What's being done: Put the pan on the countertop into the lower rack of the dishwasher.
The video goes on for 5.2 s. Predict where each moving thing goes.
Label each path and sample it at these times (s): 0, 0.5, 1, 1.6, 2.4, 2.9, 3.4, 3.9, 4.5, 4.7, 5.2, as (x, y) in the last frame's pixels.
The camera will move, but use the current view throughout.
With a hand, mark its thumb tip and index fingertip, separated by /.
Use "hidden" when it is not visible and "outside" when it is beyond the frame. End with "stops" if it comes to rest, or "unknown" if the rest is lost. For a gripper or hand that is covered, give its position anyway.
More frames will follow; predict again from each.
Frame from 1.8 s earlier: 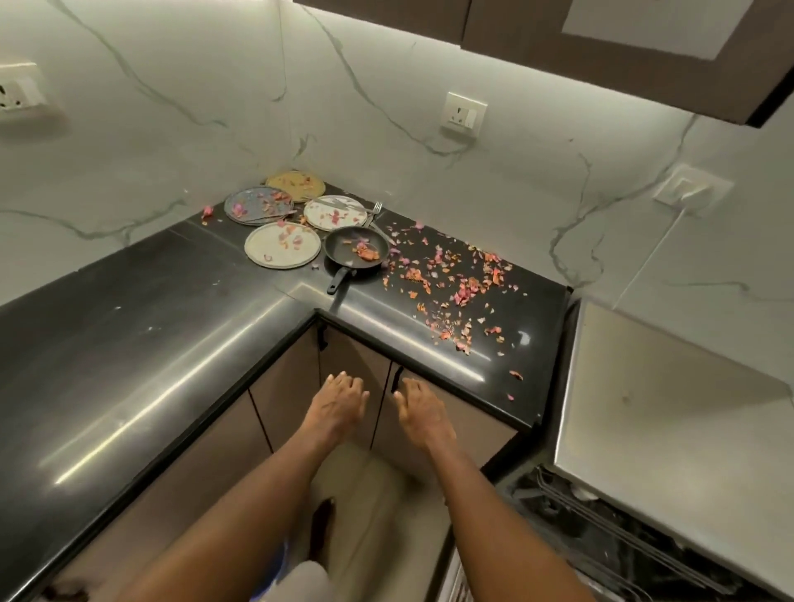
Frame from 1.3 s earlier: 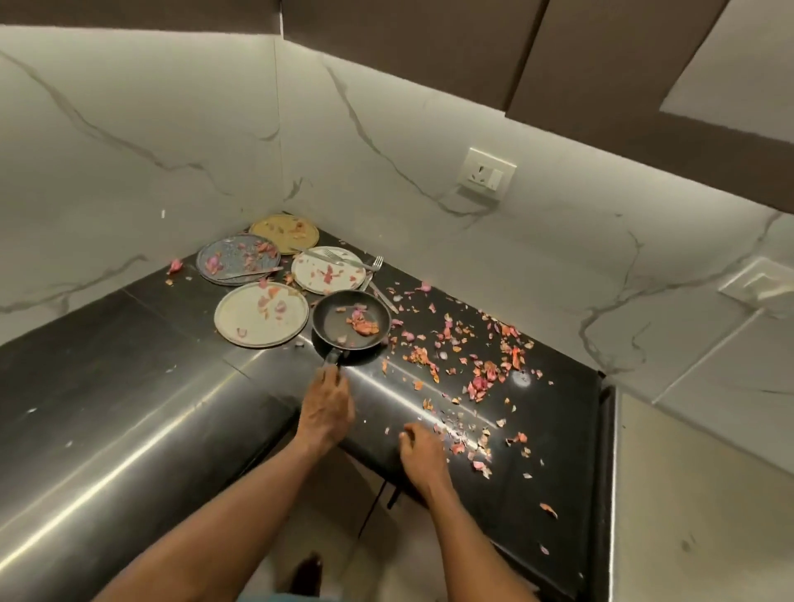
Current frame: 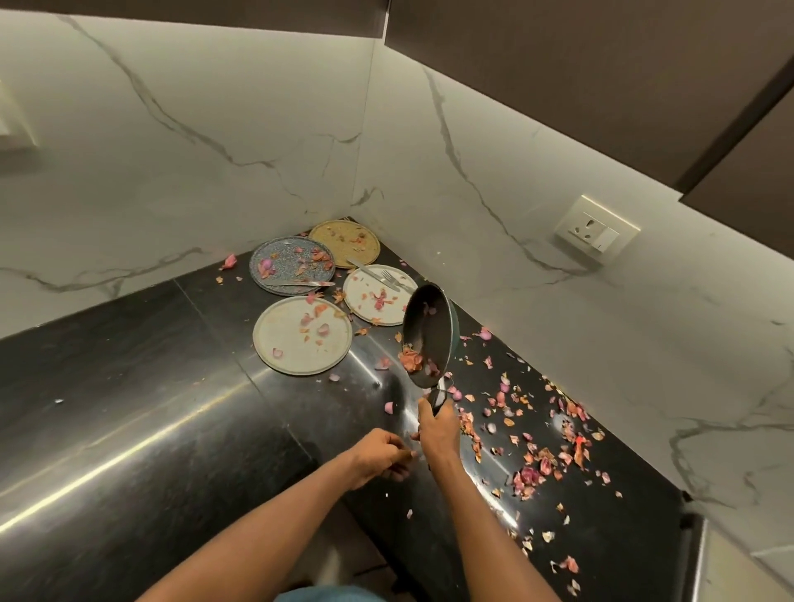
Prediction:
teal frying pan with black handle: (429, 336) (422, 341) (459, 404) (552, 569) outside outside outside outside outside outside outside
left hand: (415, 455)/(416, 461) (384, 445)/(390, 447) (408, 485)/(412, 494) outside outside outside outside outside outside outside outside
right hand: (421, 400)/(420, 406) (423, 411)/(436, 404) (444, 482)/(444, 492) outside outside outside outside outside outside outside outside

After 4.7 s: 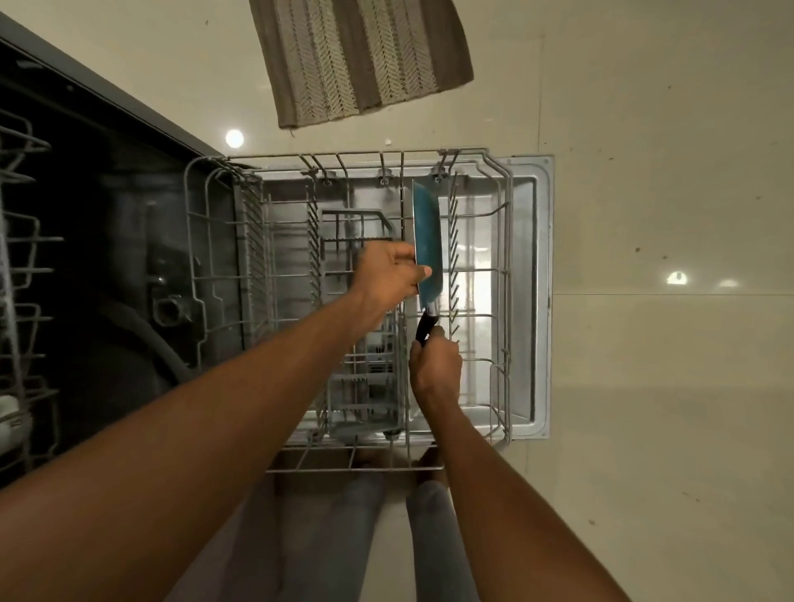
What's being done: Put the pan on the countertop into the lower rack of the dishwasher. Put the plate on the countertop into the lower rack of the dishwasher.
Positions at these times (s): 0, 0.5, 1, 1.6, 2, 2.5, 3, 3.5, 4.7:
teal frying pan with black handle: (427, 249) (444, 239) (444, 236) (443, 238) (440, 249) (440, 249) (440, 249) (440, 249) hidden
left hand: (425, 274)/(426, 261) (445, 275)/(451, 264) (468, 277)/(459, 267) (474, 263)/(454, 280) (418, 306)/(408, 344) (448, 530)/(444, 550) unknown
right hand: (423, 343)/(427, 339) (430, 331)/(433, 326) (430, 338)/(430, 322) (423, 346)/(424, 335) (453, 380)/(446, 355) (519, 501)/(500, 468) unknown

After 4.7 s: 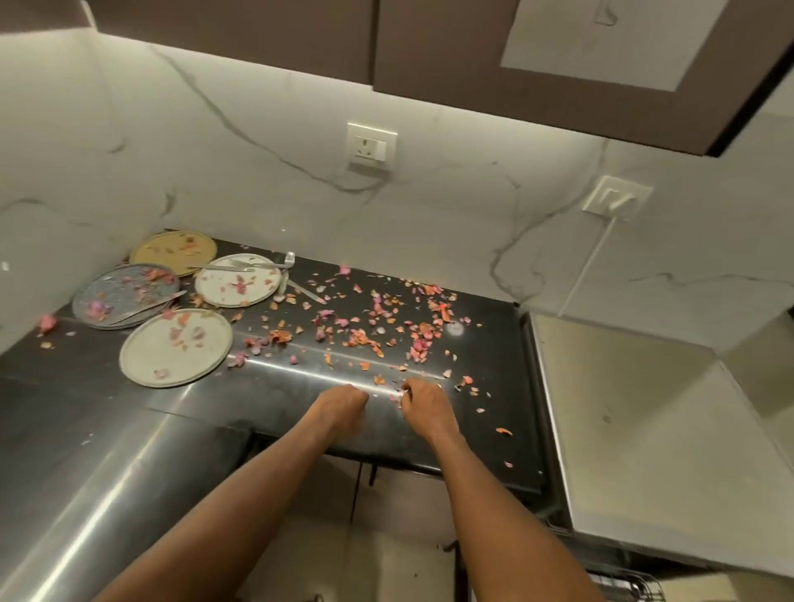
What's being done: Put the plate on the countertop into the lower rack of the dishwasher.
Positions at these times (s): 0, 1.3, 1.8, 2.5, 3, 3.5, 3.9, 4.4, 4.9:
large cream plate: (176, 346) (176, 346) (175, 342) (200, 336) (227, 317) (245, 300) (228, 263) (267, 247) (316, 260)
left hand: (359, 409)/(356, 409) (194, 378)/(199, 377) (155, 370)/(137, 385) (180, 347)/(171, 344) (183, 320)/(195, 321) (242, 350)/(245, 358) (200, 284)/(180, 269) (214, 277)/(223, 260) (255, 261)/(267, 255)
right hand: (406, 392)/(404, 392) (248, 345)/(245, 348) (218, 341)/(222, 330) (248, 324)/(250, 329) (260, 300)/(256, 308) (264, 275)/(266, 284) (256, 246)/(258, 246) (308, 232)/(316, 247) (346, 278)/(358, 265)

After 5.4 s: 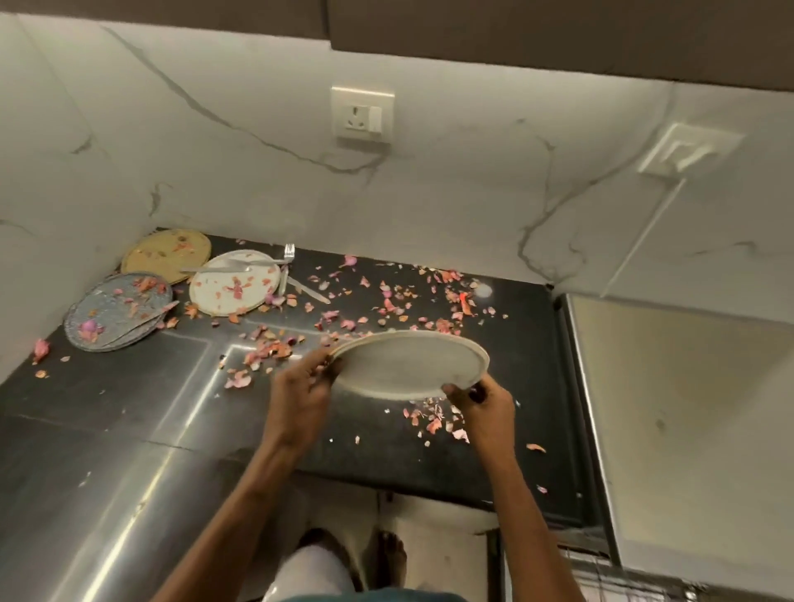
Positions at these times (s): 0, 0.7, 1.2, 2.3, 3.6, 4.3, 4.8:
large cream plate: (408, 365) (595, 546) outside outside outside outside outside
left hand: (342, 364)/(352, 355) (503, 532)/(505, 532) outside outside (575, 567)/(565, 556) (585, 565)/(579, 557) (584, 580)/(582, 577)
right hand: (446, 389)/(452, 374) outside outside outside outside outside outside

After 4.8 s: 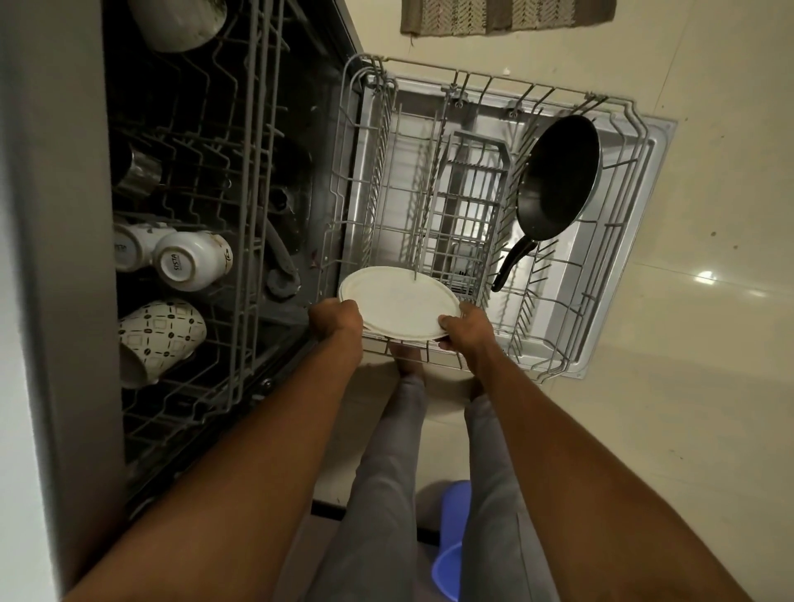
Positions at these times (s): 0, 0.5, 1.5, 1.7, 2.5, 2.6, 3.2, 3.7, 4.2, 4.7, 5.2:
large cream plate: (399, 303) (372, 312) (375, 302) (376, 302) (366, 318) (366, 318) (366, 318) hidden hidden hidden hidden
left hand: (347, 314)/(347, 305) (322, 303)/(316, 311) (334, 316)/(326, 311) (338, 314)/(318, 304) (418, 559)/(434, 566) outside outside unknown
right hand: (442, 322)/(450, 313) (428, 331)/(428, 322) (418, 318)/(428, 309) (428, 328)/(434, 314) (613, 430)/(613, 439) (645, 472)/(648, 494) outside unknown

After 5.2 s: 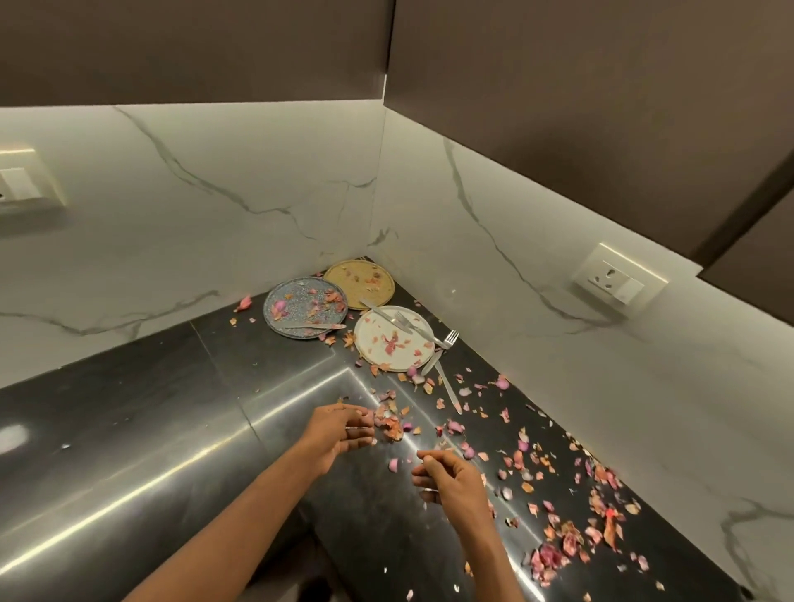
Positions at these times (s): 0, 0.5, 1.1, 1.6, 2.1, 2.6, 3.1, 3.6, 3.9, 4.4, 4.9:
small white plate: (393, 338) (393, 338) (393, 333) (389, 344) (392, 355) (415, 335) (420, 314) (449, 367) (490, 425) outside outside
left hand: (362, 419)/(368, 418) (357, 357)/(361, 357) (365, 341)/(354, 344) (366, 353)/(365, 343) (366, 359)/(369, 349) (366, 364)/(370, 371) (373, 320)/(380, 312) (399, 329)/(405, 331) (446, 376)/(440, 386) (560, 569)/(547, 588) outside
right hand: (428, 462)/(418, 460) (418, 415)/(408, 412) (402, 401)/(393, 400) (398, 382)/(392, 387) (412, 359)/(414, 362) (428, 321)/(432, 328) (460, 312)/(465, 317) (474, 406)/(484, 382) (510, 476)/(535, 461) outside outside

